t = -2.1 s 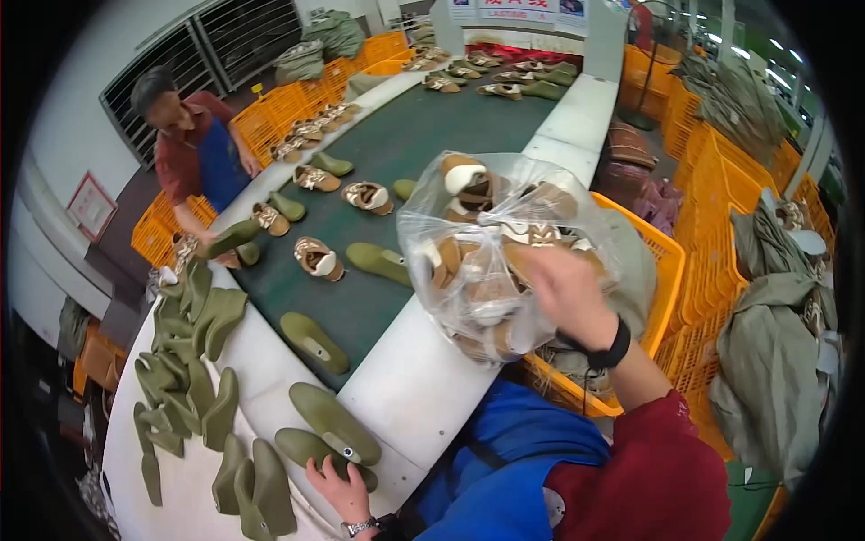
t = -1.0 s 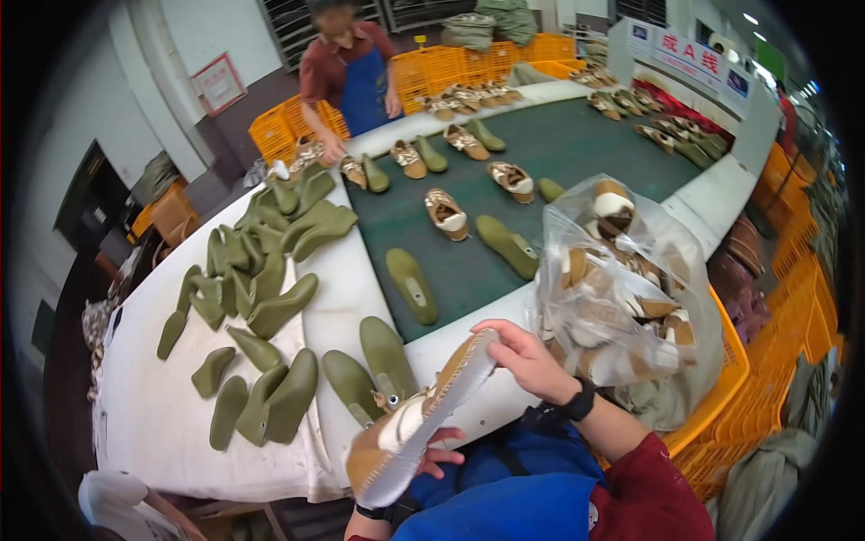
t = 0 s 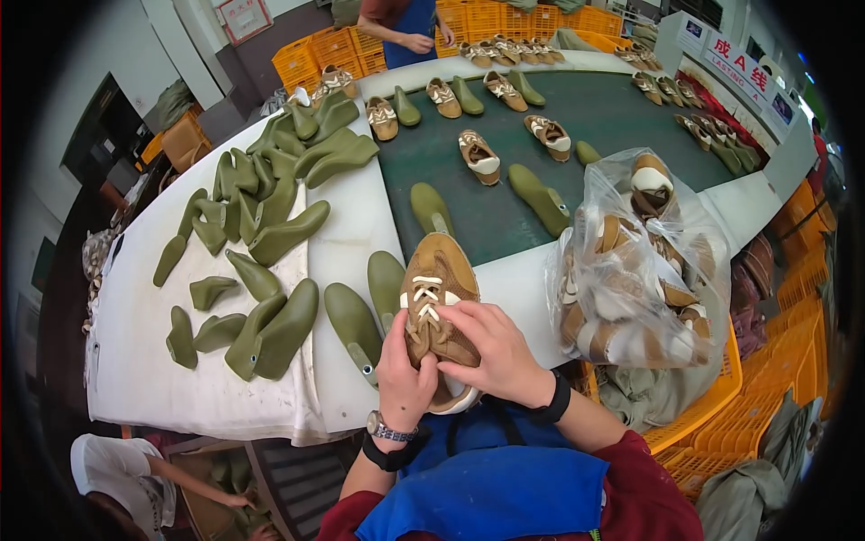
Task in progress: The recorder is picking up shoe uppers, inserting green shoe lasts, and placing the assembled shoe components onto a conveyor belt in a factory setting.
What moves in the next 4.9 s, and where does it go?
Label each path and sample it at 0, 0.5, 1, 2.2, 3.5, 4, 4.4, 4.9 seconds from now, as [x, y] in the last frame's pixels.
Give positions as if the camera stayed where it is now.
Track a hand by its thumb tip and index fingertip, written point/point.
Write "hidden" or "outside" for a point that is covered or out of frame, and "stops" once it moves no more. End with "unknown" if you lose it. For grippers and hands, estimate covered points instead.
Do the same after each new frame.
brown and white shoe upper: [441, 311] [435, 318] [435, 316] [451, 321] [423, 353] [462, 288] [424, 215] [428, 163]
left hand: [426, 352]/[401, 311] [425, 353]/[407, 321] [414, 350]/[433, 323] [435, 324]/[431, 314] [331, 314]/[336, 300] [407, 366]/[385, 333] [398, 349]/[382, 333] [400, 359]/[383, 342]
right hand: [452, 355]/[446, 309] [462, 354]/[439, 340] [466, 343]/[448, 333] [480, 331]/[477, 310] [494, 324]/[459, 349] [464, 310]/[469, 292] [418, 226]/[426, 213] [440, 192]/[434, 175]

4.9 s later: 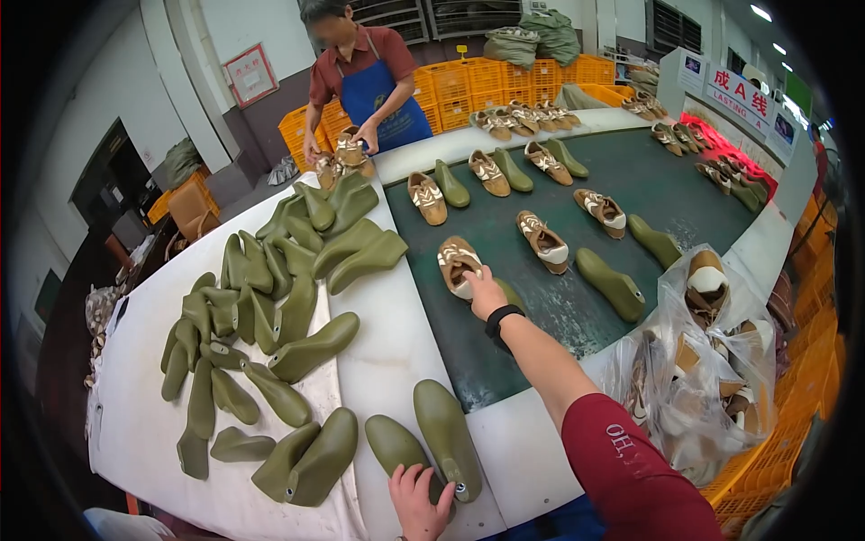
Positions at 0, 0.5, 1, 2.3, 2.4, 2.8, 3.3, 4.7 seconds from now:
bunch of brown and white shoe uppers: hidden hidden hidden [385, 336] [388, 328] [560, 344] [587, 427] [579, 420]
clear plastic bag of shoe uppers: [696, 365] [696, 365] [721, 346] [717, 327] stops
left hand: [449, 486]/[431, 471] [433, 480]/[419, 468] [426, 478]/[415, 466] [345, 334]/[366, 340] [345, 335]/[367, 337] [497, 445]/[477, 371] [529, 458]/[554, 442] [526, 477]/[518, 442]
right hand: [475, 298]/[466, 278] [512, 396]/[507, 372] [624, 411]/[635, 387] [407, 320]/[401, 316] [416, 321]/[415, 306] [599, 400]/[580, 332] [641, 413]/[634, 391] [647, 421]/[647, 393]

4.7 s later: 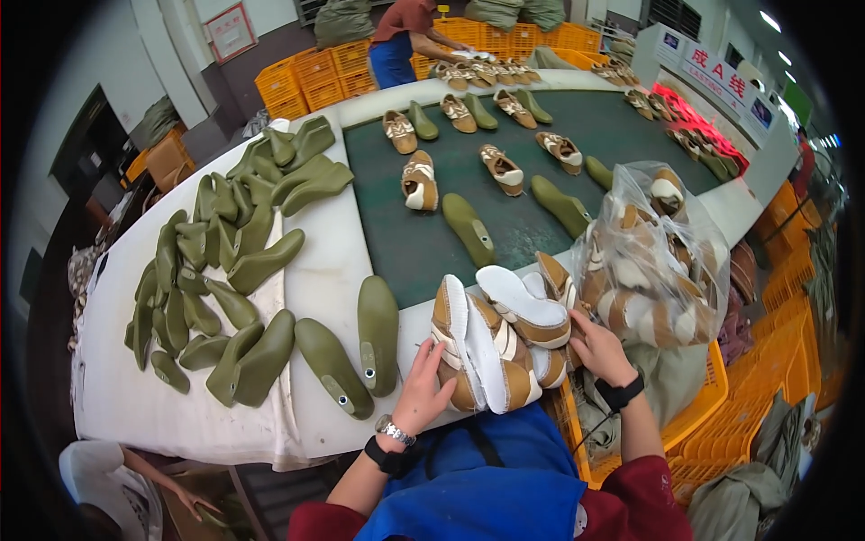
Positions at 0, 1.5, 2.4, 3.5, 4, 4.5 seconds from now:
brown and white shoe upper: [420, 181] [428, 180] [446, 180] stops
bunch of brown and white shoe uppers: [503, 331] [532, 318] stops
brown and white shoe upper: [454, 338] [435, 342] stops
green shoe last: [334, 368] [334, 368] [334, 368] [313, 353] [353, 273] [394, 237]
left hand: [448, 382]/[439, 343] [415, 223]/[402, 209] [394, 208]/[399, 184] [358, 376]/[339, 350] [356, 300]/[352, 275] [402, 266]/[382, 231]
right hand: [577, 343]/[576, 313] [553, 423]/[558, 412] [559, 416]/[565, 400] [573, 392]/[575, 374] [565, 406]/[570, 393] [558, 416]/[565, 403]

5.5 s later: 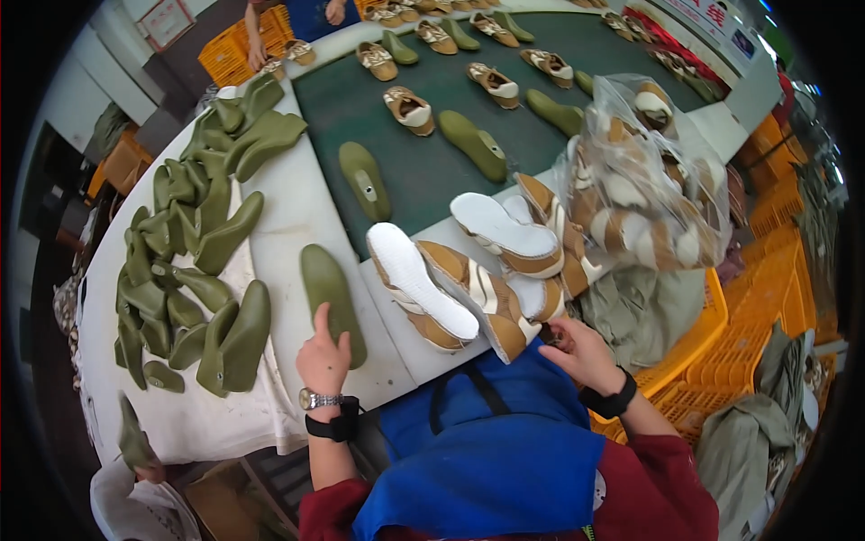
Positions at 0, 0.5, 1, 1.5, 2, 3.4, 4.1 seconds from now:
brown and white shoe upper: [480, 298] [471, 306] [450, 284] [419, 288] [431, 299] [468, 298] [461, 280]
brown and white shoe upper: [419, 287] [421, 291] [406, 308] [382, 271] stops
left hand: [347, 337]/[327, 307] [425, 309]/[384, 278] [390, 331]/[394, 320] [427, 339]/[393, 294] [415, 341]/[402, 313] [433, 337]/[452, 326] [442, 326]/[440, 311]
right hand: [545, 351]/[553, 326] [508, 361]/[519, 335] [486, 326]/[491, 311] [452, 383]/[445, 363] [462, 338]/[445, 318] [460, 332]/[455, 308] [448, 328]/[443, 304]

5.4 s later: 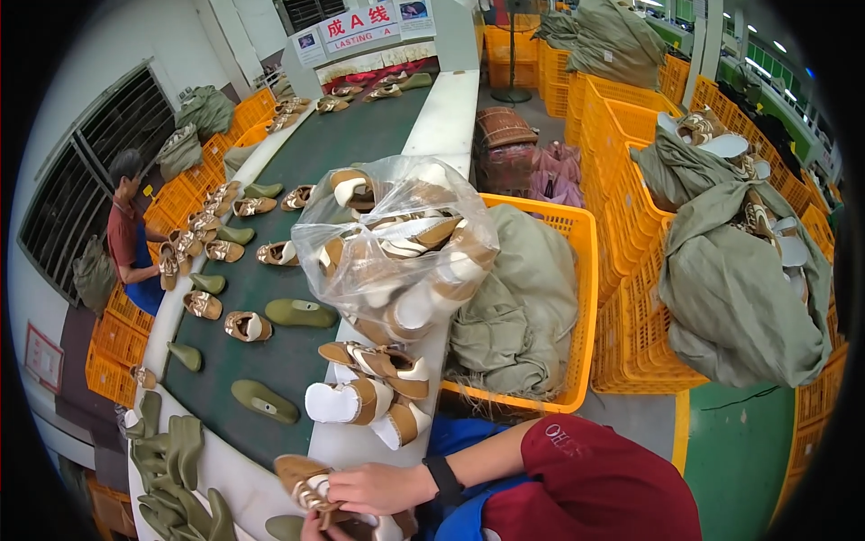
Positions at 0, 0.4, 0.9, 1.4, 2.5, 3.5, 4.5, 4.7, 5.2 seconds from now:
brown and white shoe upper: [324, 490] [300, 487] [280, 496] [237, 435] [234, 393] stops
green shoe last: [285, 527] [285, 527] [285, 527] [285, 527] hidden outside outside outside outside
left hand: [329, 519]/[317, 511] [339, 511]/[307, 502] [352, 527]/[325, 528] [249, 438]/[242, 445] [337, 538]/[310, 536] [333, 526]/[309, 527] stops
right hand: [345, 510]/[342, 502] [352, 485]/[326, 472] [367, 490]/[346, 477] [421, 466]/[413, 462] [398, 470]/[395, 465] [416, 442]/[409, 439] stops

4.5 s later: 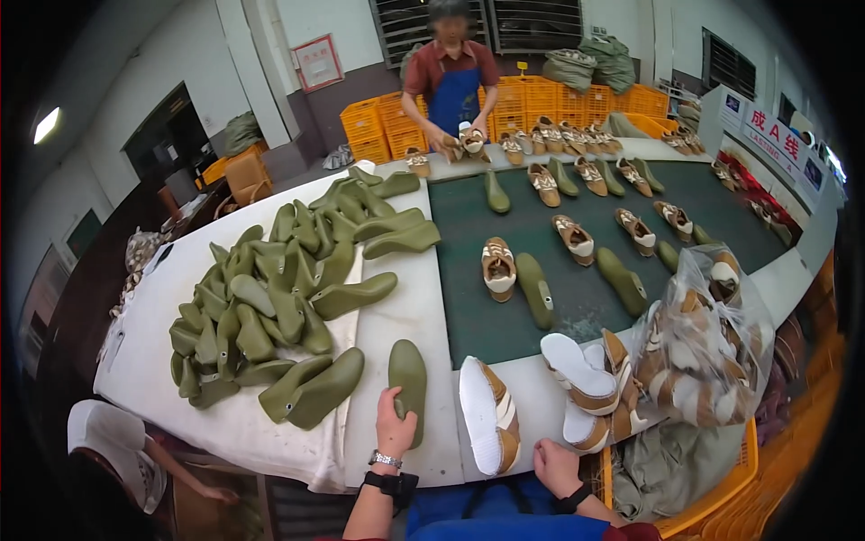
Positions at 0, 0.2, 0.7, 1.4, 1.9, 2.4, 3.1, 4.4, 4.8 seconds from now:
brown and white shoe upper: [489, 414] [489, 414] [489, 414] [489, 414] [489, 414] [489, 414] [489, 414] [489, 414] [470, 416]
green shoe last: [407, 390] [405, 390] [400, 391] [423, 398] [423, 398] [423, 398] [450, 390] [475, 318] [475, 318]
green shoe last: [326, 388] [326, 388] [326, 388] [339, 387] [394, 403] stops
green shoe last: [292, 387] [292, 387] [292, 387] [292, 387] [296, 379] [333, 401] [359, 410] stops
left hand: [410, 414]/[398, 391] [407, 413]/[397, 391] [416, 413]/[399, 390] [337, 399]/[322, 388] [308, 394]/[286, 370] [339, 392]/[325, 388] [443, 440]/[434, 409] [494, 444]/[488, 399] [457, 438]/[459, 420]

